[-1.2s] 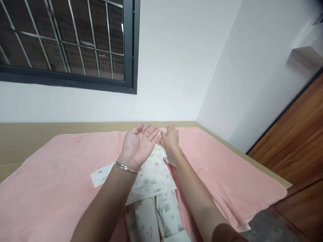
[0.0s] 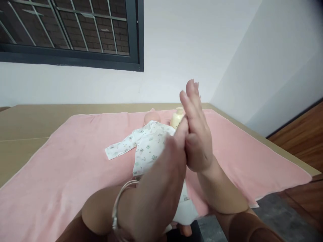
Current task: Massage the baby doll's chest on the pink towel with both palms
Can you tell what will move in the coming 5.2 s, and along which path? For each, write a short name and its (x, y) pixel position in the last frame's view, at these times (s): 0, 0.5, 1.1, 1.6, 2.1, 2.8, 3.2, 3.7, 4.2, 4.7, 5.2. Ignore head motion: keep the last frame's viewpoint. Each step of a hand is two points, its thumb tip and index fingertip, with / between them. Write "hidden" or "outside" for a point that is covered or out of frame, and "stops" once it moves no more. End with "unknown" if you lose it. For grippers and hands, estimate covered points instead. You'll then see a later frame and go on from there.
right hand: (191, 138)/(184, 84) (168, 146)/(158, 98) (186, 145)/(180, 90) (143, 150)/(130, 121) (153, 132)/(150, 125) (151, 137)/(147, 129) (156, 127)/(153, 124) (155, 130)/(161, 124) (154, 132)/(161, 124) (155, 130)/(159, 128) (155, 132)/(159, 125)

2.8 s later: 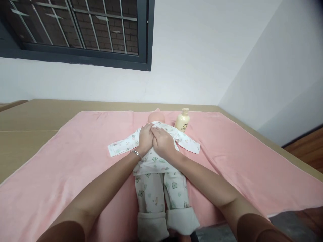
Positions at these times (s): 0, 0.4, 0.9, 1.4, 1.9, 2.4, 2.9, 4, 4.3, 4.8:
right hand: (154, 137)/(151, 129) (160, 127)/(157, 124) (159, 130)/(166, 125) (157, 132)/(166, 124) (158, 130)/(163, 129) (159, 132)/(163, 125) (158, 132)/(162, 124) (159, 130)/(160, 126) (160, 131)/(161, 132) (159, 132)/(161, 130)

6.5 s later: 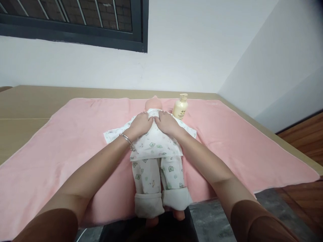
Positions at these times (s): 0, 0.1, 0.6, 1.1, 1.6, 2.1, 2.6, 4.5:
left hand: (152, 117)/(149, 120) (151, 116)/(148, 119) (150, 116)/(149, 119) (147, 114)/(151, 117) (150, 114)/(150, 116) (150, 115)/(150, 118) (150, 114)/(150, 115) (96, 64)/(111, 48)
right hand: (155, 117)/(157, 116) (155, 118)/(157, 116) (155, 119)/(156, 117) (152, 122)/(151, 113) (157, 116)/(155, 105) (154, 119)/(151, 114) (160, 111)/(154, 105) (178, 102)/(177, 95)

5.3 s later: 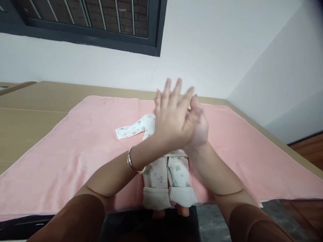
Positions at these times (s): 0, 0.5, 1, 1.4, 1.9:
left hand: (211, 105)/(199, 91) (208, 115)/(207, 68) (150, 82)/(173, 78) (138, 81)/(176, 82) (131, 82)/(166, 74)
right hand: (195, 98)/(164, 85) (248, 126)/(198, 74) (152, 138)/(153, 95) (150, 142)/(145, 103) (143, 156)/(134, 118)

